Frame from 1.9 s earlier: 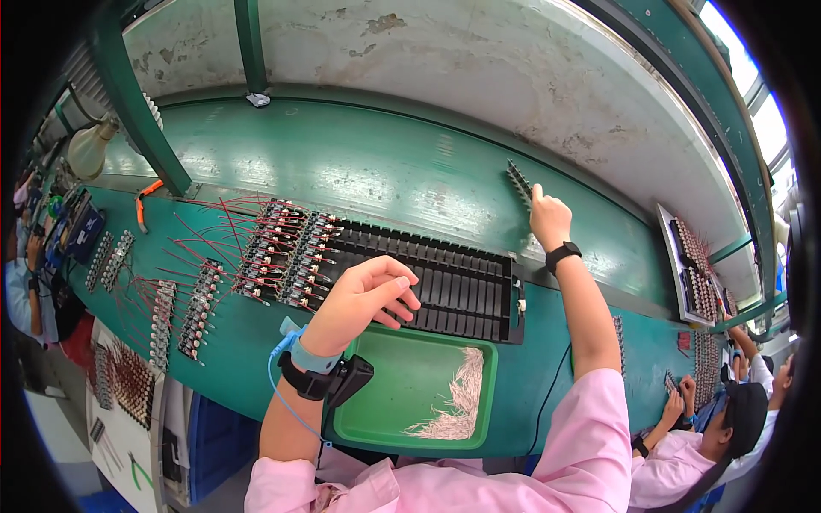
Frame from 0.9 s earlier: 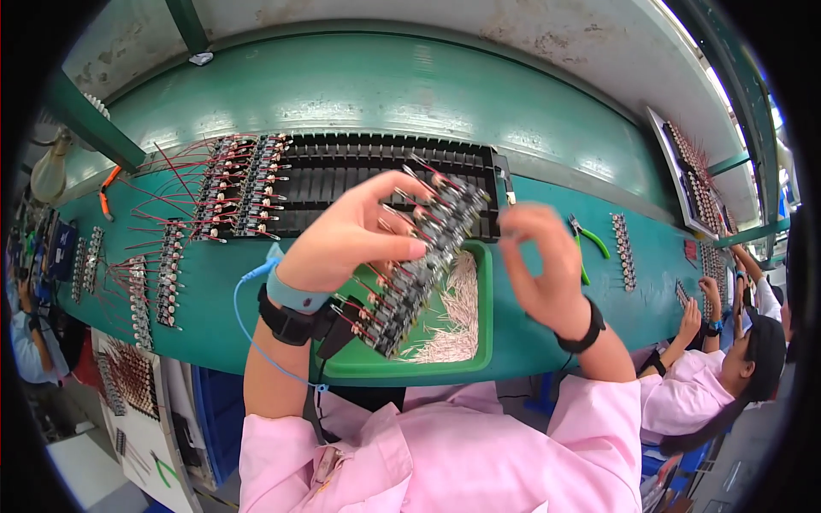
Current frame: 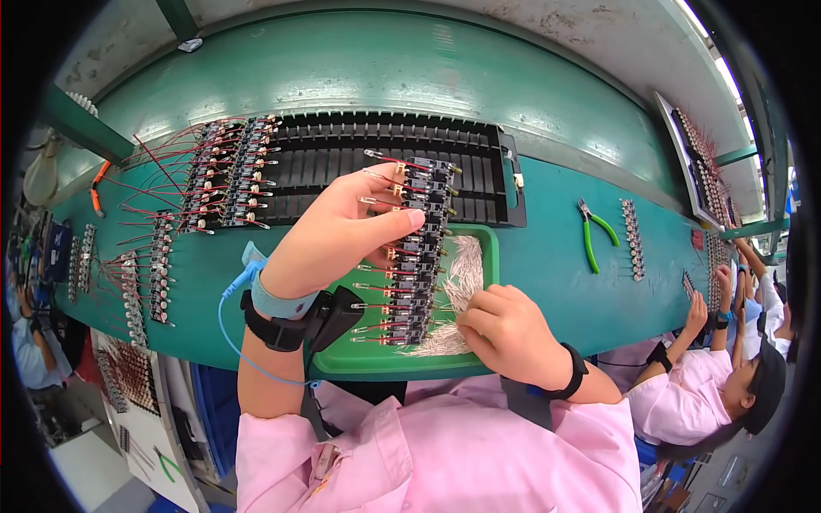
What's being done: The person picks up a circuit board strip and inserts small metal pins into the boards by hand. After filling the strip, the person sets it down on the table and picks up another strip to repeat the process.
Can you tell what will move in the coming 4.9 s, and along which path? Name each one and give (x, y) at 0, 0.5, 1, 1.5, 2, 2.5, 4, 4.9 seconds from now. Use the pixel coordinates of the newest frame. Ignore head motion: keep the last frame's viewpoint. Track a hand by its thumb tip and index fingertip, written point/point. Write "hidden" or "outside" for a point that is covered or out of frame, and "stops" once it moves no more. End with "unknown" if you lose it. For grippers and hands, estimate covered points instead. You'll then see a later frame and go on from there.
black circuit board strip with red wires: (417, 254) (434, 279) (444, 302) (444, 304) (442, 305) (442, 304) (432, 277) (443, 301)
small metal pin: hidden (453, 300) (502, 240) (497, 243) (495, 244) (496, 243) (474, 191) (494, 221)
left hand: (423, 213)/(428, 194) (447, 250)/(455, 228) (448, 279)/(460, 251) (445, 286)/(456, 257) (443, 284)/(456, 254) (443, 281)/(455, 251) (436, 242)/(439, 225) (448, 276)/(455, 254)
right hand: (470, 328)/(470, 325) (473, 307)/(472, 300) (512, 249)/(516, 240) (501, 253)/(508, 241) (500, 254)/(508, 245) (506, 251)/(513, 242) (461, 339)/(461, 333) (507, 265)/(514, 253)

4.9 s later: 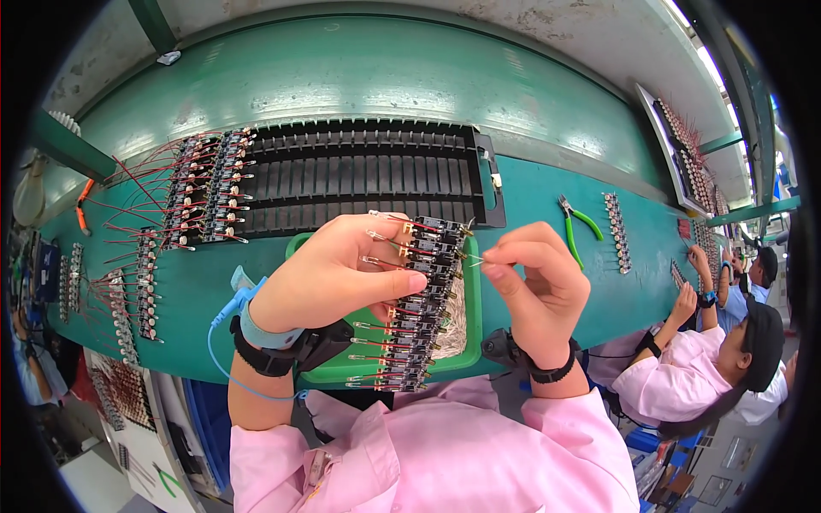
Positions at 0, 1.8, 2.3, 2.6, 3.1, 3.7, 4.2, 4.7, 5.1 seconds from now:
small metal pin: (473, 258) (463, 266) (465, 271) (471, 263) (470, 261) (470, 237) stops
right hand: (485, 268)/(491, 256) (473, 276)/(479, 268) (476, 275)/(482, 265) (477, 265)/(477, 257) (484, 253)/(477, 248) (480, 283)/(488, 281) (473, 280)/(480, 274) (472, 280)/(481, 274) unknown

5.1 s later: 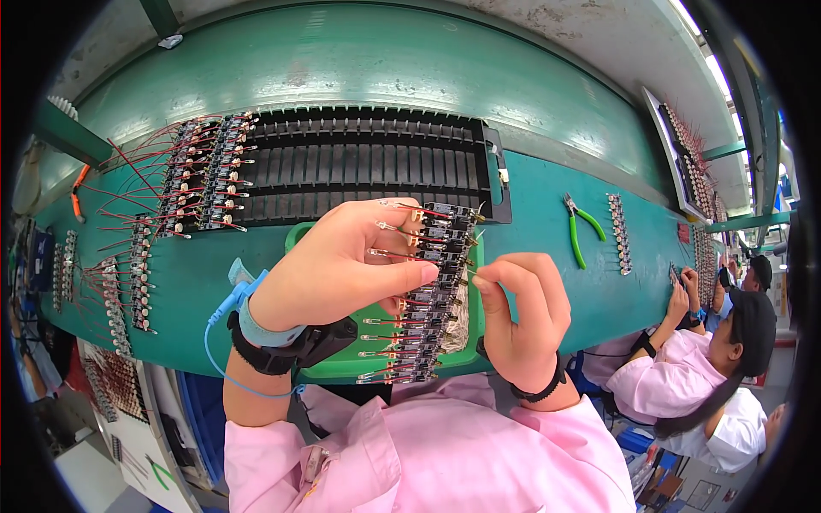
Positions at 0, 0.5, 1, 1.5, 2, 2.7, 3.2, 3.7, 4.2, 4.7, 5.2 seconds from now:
black circuit board strip with red wires: (432, 295) (432, 294) (432, 293) (431, 296) (434, 309) (418, 282) (420, 289) (429, 297) stops
small metal pin: (480, 208) (480, 207) (480, 207) (483, 209) (491, 225) (465, 190) (472, 199) (480, 212) stops
small metal pin: (480, 235) (478, 234) (478, 233) (483, 237) (489, 253) (466, 218) (471, 227) (478, 240) stops
small metal pin: hidden hidden hidden hidden hidden hidden (447, 315) (464, 287) stops
left hand: (435, 275)/(445, 247) (435, 272)/(444, 246) (436, 275)/(446, 244) (434, 273)/(445, 245) (440, 285)/(451, 255) (424, 252)/(429, 226) (427, 262)/(434, 234) (437, 272)/(441, 255) (436, 264)/(438, 249) (435, 264)/(438, 249) unknown

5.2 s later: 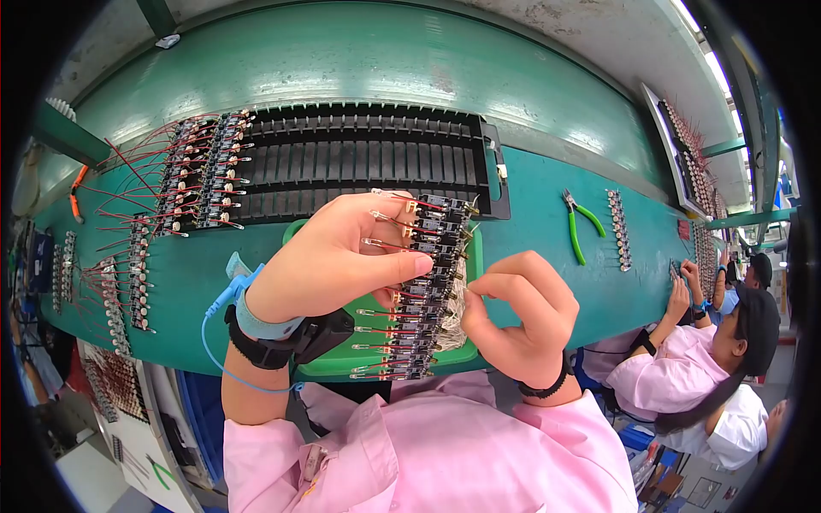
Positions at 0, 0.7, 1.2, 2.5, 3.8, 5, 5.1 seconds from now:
black circuit board strip with red wires: (425, 291) (427, 296) (415, 275) (422, 284) stops
small metal pin: (476, 202) (480, 205) (462, 180) (471, 192) stops
small metal pin: (475, 231) (479, 233) (464, 208) (471, 222) stops
small metal pin: hidden hidden hidden (469, 283) (453, 295) (461, 277) (461, 276)
right hand: (479, 291)/(484, 286) (476, 284)/(481, 275) (450, 334)/(453, 326) (470, 289)/(476, 283) (455, 305)/(466, 301) (466, 294)/(469, 290) (469, 290)/(472, 286)

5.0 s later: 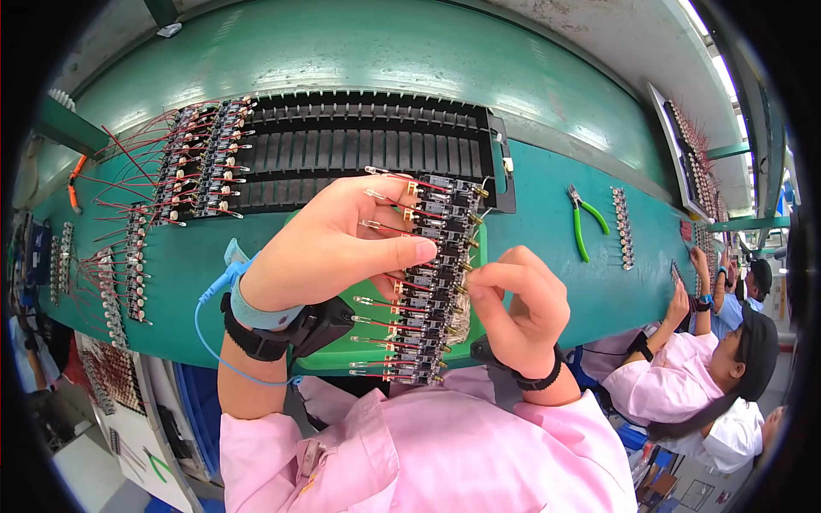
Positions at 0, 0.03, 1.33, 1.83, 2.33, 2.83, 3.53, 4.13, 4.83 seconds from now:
black circuit board strip with red wires: (432, 281) (432, 280) (433, 275) (426, 266) (399, 235) (418, 259) (422, 263) (425, 267) (431, 273)
small metal pin: (484, 183) (483, 182) (483, 178) (472, 167) (429, 110) (463, 153) (467, 159) (470, 164) (477, 169)
small metal pin: (485, 213) (485, 212) (484, 208) (475, 197) (439, 143) (466, 183) (470, 188) (473, 192) (480, 199)
small metal pin: hidden hidden hidden hidden hidden (454, 301) (459, 298) (456, 298) (462, 285)
left hand: (439, 245)/(443, 225) (438, 243)/(442, 223) (435, 241)/(442, 217) (430, 228)/(433, 208) (390, 187)/(397, 160) (421, 218)/(427, 198) unknown
right hand: (471, 289)/(475, 285) (475, 285)/(479, 281) (463, 309)/(464, 303) (475, 305)/(475, 299) (452, 334)/(452, 327) (470, 310)/(468, 305) (463, 309)/(468, 299) (461, 310)/(465, 299) (474, 292)/(473, 284)

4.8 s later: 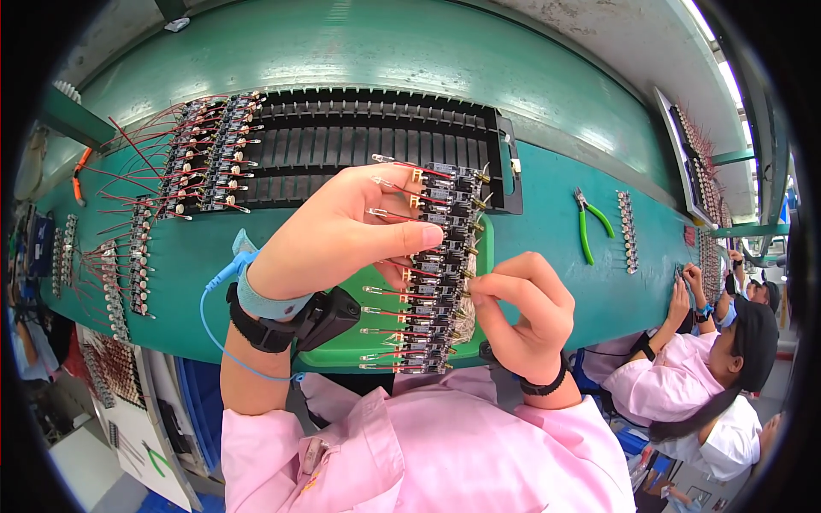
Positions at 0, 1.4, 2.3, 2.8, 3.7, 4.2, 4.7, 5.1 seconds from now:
small metal pin: hidden (464, 316) (466, 320) (463, 321) (459, 323) (459, 323) (467, 305) (471, 298)
right hand: (480, 290)/(479, 283) (478, 323)/(476, 318) (473, 322)/(479, 318) unknown

